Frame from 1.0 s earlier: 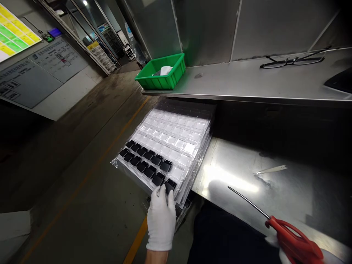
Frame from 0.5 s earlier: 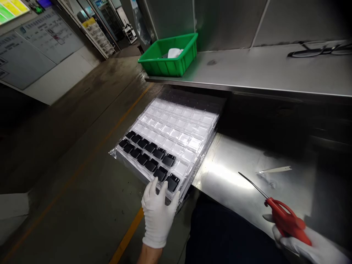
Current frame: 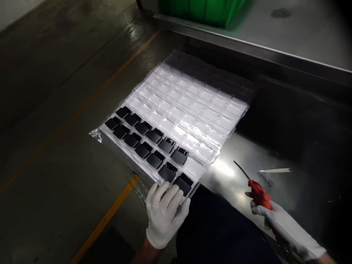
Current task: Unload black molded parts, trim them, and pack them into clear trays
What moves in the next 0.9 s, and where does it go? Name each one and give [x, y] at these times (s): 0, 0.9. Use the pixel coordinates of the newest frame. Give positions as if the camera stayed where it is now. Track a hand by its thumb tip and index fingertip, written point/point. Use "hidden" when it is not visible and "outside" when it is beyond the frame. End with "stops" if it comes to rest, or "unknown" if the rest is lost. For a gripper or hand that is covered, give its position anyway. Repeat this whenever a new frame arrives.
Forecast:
clear plastic tray with black parts: [173, 126] [161, 123]
red air blow gun: [259, 194] [237, 157]
left hand: [184, 196]/[183, 193] [187, 190]/[186, 186]
right hand: [255, 207]/[248, 196] [228, 159]/[237, 156]

